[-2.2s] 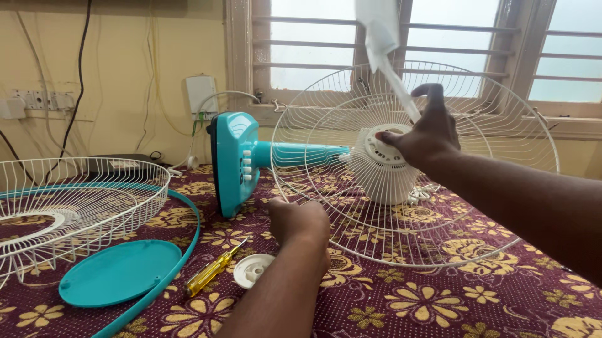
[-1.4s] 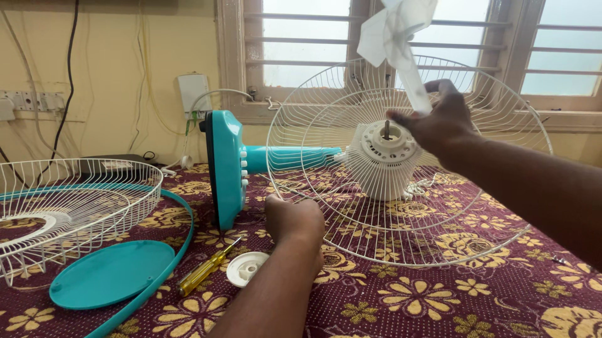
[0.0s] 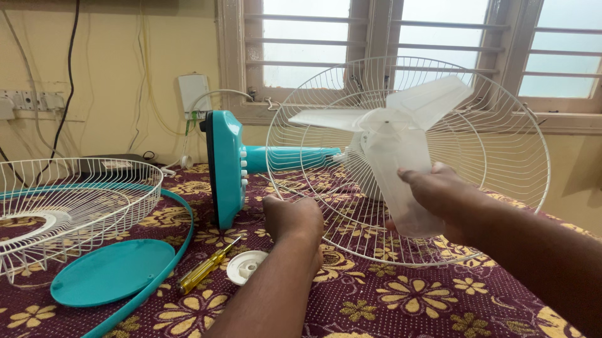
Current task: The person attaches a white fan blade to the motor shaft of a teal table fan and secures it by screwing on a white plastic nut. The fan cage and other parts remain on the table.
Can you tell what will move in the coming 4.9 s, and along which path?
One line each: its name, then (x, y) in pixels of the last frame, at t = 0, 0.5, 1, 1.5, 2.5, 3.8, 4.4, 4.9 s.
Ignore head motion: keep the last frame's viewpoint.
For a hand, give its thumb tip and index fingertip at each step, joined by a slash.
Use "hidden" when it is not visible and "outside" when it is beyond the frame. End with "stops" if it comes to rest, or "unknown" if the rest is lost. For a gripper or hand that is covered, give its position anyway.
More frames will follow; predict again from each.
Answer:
left hand: (301, 217)/(282, 206) (299, 215)/(281, 205) (302, 219)/(281, 205) (302, 217)/(280, 203) (304, 212)/(286, 201) (277, 180)/(290, 202) stops
right hand: (399, 173)/(409, 186) (396, 155)/(421, 111) (382, 153)/(390, 119) (378, 166)/(403, 139) (395, 150)/(405, 150) (433, 177)/(453, 139) (426, 157)/(446, 114) (443, 181)/(456, 155)

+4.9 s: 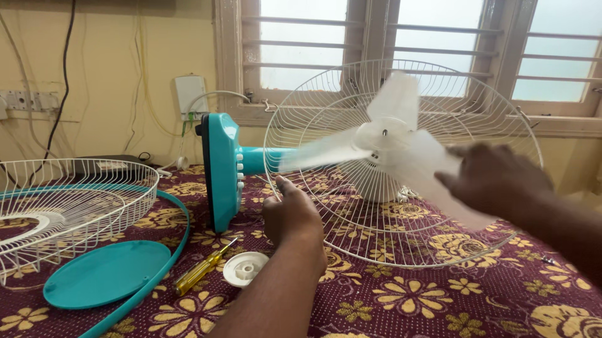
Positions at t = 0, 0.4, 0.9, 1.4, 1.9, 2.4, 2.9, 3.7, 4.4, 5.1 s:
left hand: (276, 180)/(276, 202) (275, 181)/(279, 202) (276, 180)/(275, 202) (280, 182)/(275, 201) (281, 184)/(277, 207) (295, 195)/(275, 206) (400, 222)/(382, 191) (341, 213)/(322, 179) (377, 221)/(372, 175) (373, 203)/(333, 170)
right hand: (439, 181)/(451, 154) (378, 221)/(380, 221) (441, 201)/(472, 163) (389, 197)/(389, 186) (433, 160)/(452, 116) (399, 257)/(387, 248) (416, 238)/(409, 231) (439, 184)/(490, 128) (385, 257)/(375, 245) (424, 213)/(444, 207)

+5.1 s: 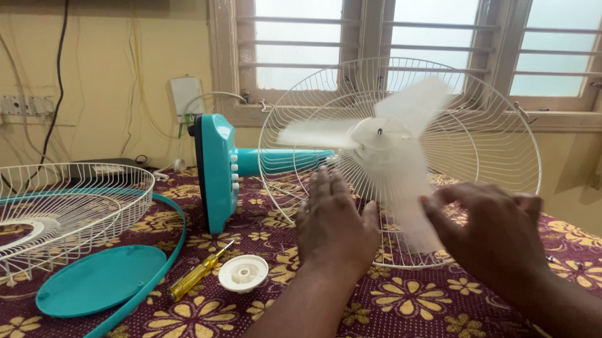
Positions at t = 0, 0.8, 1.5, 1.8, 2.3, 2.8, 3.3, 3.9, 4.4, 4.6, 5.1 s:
left hand: (369, 206)/(329, 173) (363, 204)/(317, 173) (389, 208)/(364, 182) (358, 206)/(316, 175) (364, 224)/(367, 206) (348, 228)/(311, 183) (386, 215)/(371, 189) (359, 234)/(339, 183) (375, 217)/(356, 177) (357, 240)/(365, 188) (351, 228)/(336, 174)
right hand: (422, 216)/(442, 209) (433, 208)/(457, 193) (461, 184)/(502, 136) (442, 198)/(457, 165) (412, 209)/(412, 183) (439, 200)/(472, 155) (399, 205)/(402, 202) (382, 151)/(387, 131) (372, 163)/(383, 153) (378, 155)/(384, 158) (411, 163)/(422, 147)

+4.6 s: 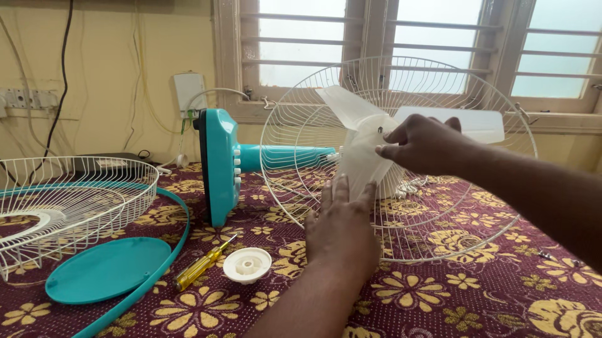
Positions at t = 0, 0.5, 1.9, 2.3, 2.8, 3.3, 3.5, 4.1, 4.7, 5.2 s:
left hand: (359, 234)/(367, 184) (353, 222)/(338, 170) (378, 227)/(350, 173) (402, 203)/(399, 179) (367, 199)/(324, 192) (368, 205)/(319, 179) (377, 200)/(335, 170) (371, 210)/(348, 203) (389, 217)/(363, 172) (384, 242)/(357, 170)
right hand: (381, 151)/(386, 155) (413, 160)/(424, 145) (416, 216)/(419, 215) (397, 252)/(388, 243) (442, 203)/(449, 171) (441, 183)/(462, 156) (395, 217)/(385, 212) (449, 166)/(462, 139) (425, 171)/(430, 163) (380, 143)/(382, 122)

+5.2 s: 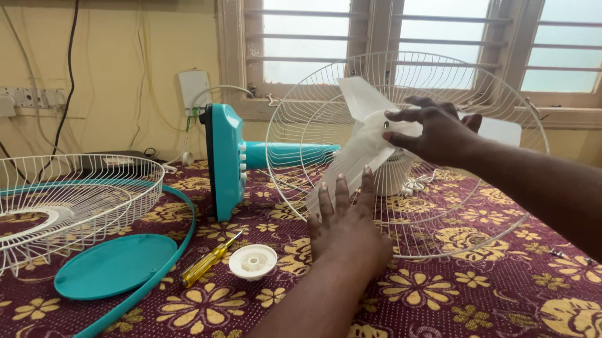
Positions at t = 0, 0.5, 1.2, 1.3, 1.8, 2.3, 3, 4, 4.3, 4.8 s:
left hand: (388, 240)/(362, 168) (391, 245)/(340, 165) (389, 232)/(372, 172) (384, 234)/(373, 172) (391, 205)/(339, 161) (379, 207)/(350, 165) (351, 219)/(358, 181) (350, 203)/(355, 181) (356, 220)/(339, 168) (382, 230)/(350, 174)
right hand: (385, 141)/(387, 120) (379, 152)/(396, 129) (380, 160)/(397, 146) (400, 146)/(412, 127) (430, 188)/(446, 189) (383, 238)/(372, 229) (446, 143)/(480, 105) (438, 145)/(456, 103) (448, 163)/(456, 150) (418, 196)/(442, 226)

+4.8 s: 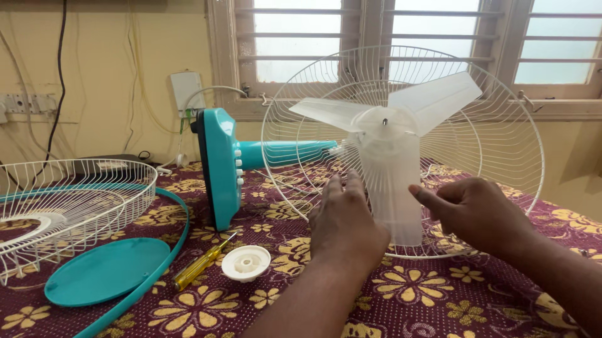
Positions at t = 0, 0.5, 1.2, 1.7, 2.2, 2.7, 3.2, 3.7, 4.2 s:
left hand: (376, 227)/(344, 171) (390, 229)/(364, 180) (378, 234)/(364, 188) (377, 234)/(349, 179) (387, 218)/(351, 172) (383, 238)/(392, 189) (394, 231)/(388, 202) (377, 223)/(354, 201) (345, 228)/(320, 222)
right hand: (412, 192)/(438, 221) (424, 187)/(452, 214) (396, 201)/(389, 194) (431, 150)/(453, 112) (411, 236)/(396, 208) (443, 154)/(474, 100) (435, 152)/(470, 85) (436, 171)/(457, 114) (423, 222)/(452, 194)

